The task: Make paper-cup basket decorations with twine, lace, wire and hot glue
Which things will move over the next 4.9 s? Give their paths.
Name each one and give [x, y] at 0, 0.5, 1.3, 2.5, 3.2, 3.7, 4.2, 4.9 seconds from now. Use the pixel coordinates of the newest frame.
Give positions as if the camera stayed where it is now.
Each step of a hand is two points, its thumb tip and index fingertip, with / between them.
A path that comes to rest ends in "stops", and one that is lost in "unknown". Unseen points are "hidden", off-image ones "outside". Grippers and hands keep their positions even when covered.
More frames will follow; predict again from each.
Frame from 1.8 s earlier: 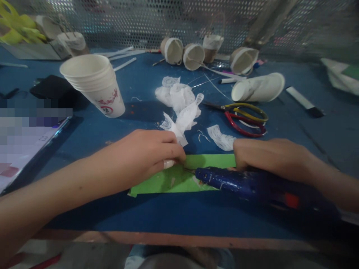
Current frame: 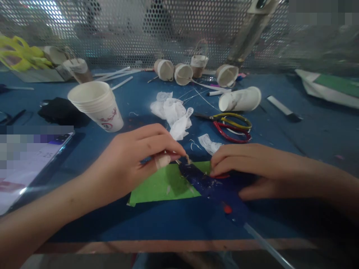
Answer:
blue hot glue gun: [222, 194] [222, 195] [211, 208] [210, 205] [210, 211] stops
piece of brown twine: [187, 158] [177, 144] [182, 146] [186, 148] [196, 158] [198, 170] [193, 174] [195, 180]
left hand: [169, 154]/[182, 158] [166, 145]/[175, 146] [169, 146]/[178, 147] [170, 145]/[183, 150] [191, 157]/[190, 163] [193, 171]/[194, 176] [189, 173]/[191, 178] [189, 179]/[191, 177]
right hand: [231, 192]/[214, 179] [232, 191]/[213, 181] [230, 207]/[205, 191] [242, 208]/[221, 200] [218, 158]/[215, 156] [213, 184]/[202, 172] [207, 182]/[197, 174] [209, 186]/[205, 187]

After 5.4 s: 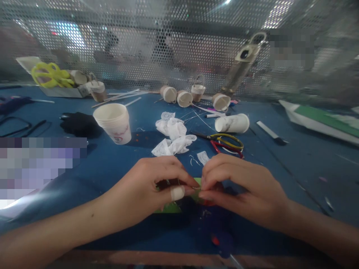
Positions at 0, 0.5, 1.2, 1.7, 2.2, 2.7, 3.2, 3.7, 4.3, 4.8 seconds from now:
piece of brown twine: [197, 189] [204, 192] [203, 189] [205, 194] [205, 191] [206, 197] [208, 191] [206, 194] [203, 190] [203, 196]
left hand: [185, 188]/[198, 193] [192, 192]/[201, 194] [189, 190]/[199, 192] [191, 189]/[195, 193] [201, 193]/[195, 197] [188, 197]/[188, 204] [194, 218]/[201, 193] [195, 236]/[198, 198] [193, 228]/[199, 193] [193, 193]/[197, 205]
right hand: [197, 192]/[204, 191] [204, 198]/[203, 188] [202, 188]/[206, 194] [213, 195]/[214, 197] [215, 192]/[214, 194] [213, 197]/[214, 196] [214, 192]/[215, 192] [214, 195]/[216, 200] [210, 201]/[206, 194] [224, 200]/[211, 195]

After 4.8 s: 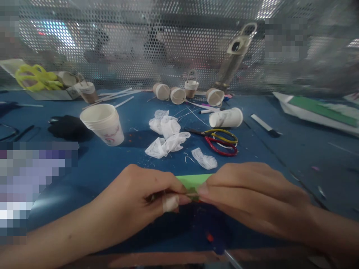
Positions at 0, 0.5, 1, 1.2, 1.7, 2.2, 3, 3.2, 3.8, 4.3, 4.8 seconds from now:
piece of brown twine: [192, 195] [194, 197] [197, 201] [195, 194] [199, 188] [191, 193] [196, 184] [193, 171] [193, 180] [191, 173] [190, 170]
left hand: [181, 193]/[186, 205] [186, 201]/[180, 215] [188, 201]/[181, 203] [188, 195]/[187, 195] [181, 187]/[184, 189] [189, 196]/[188, 188] [180, 194]/[190, 181] [178, 184]/[183, 169] [177, 186]/[180, 177] [176, 181]/[178, 171] [173, 181]/[176, 171]
right hand: [213, 197]/[199, 193] [209, 196]/[205, 199] [211, 209]/[206, 205] [211, 201]/[205, 200] [223, 189]/[218, 196] [206, 192]/[206, 192] [210, 185]/[201, 182] [210, 172]/[201, 167] [212, 183]/[204, 182] [208, 174]/[201, 171] [212, 172]/[202, 169]

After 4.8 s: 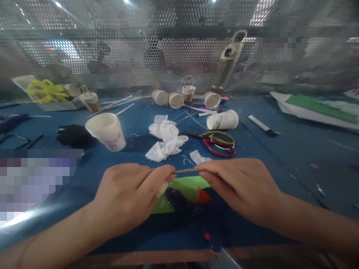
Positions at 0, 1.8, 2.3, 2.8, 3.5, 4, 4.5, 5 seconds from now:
blue hot glue gun: [199, 217] hidden [231, 224] [254, 182] [216, 179] [219, 185] [221, 172] [228, 172]
piece of brown twine: [184, 171] [163, 171] [163, 167] [149, 158] hidden hidden [156, 164] [156, 164]
left hand: [169, 181]/[172, 172] [146, 178]/[139, 191] [147, 183]/[149, 196] [136, 169]/[134, 177] [171, 180]/[175, 171] [175, 180]/[178, 177] [185, 231]/[177, 224] [161, 194]/[160, 204]

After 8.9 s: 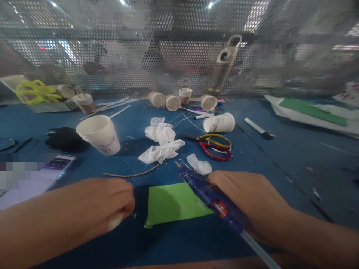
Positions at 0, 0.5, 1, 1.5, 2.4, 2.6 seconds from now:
blue hot glue gun: [213, 200] [213, 200] [211, 201] [211, 197] [205, 203] [205, 203]
white lace-covered paper cup: [219, 123] [219, 123] [219, 123] [219, 123] [220, 119] [190, 148]
right hand: [218, 202]/[213, 195] [218, 202]/[212, 195] [219, 202]/[210, 194] [217, 196]/[212, 188] [234, 121]/[226, 122] [224, 155]/[209, 164]

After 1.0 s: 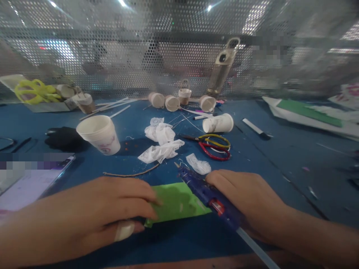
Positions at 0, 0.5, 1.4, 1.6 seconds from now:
white lace-covered paper cup: [218, 124] [218, 124] [219, 119] [189, 148]
right hand: [218, 200]/[209, 193] [216, 195]/[211, 187] [232, 122]/[225, 122] [223, 155]/[209, 163]

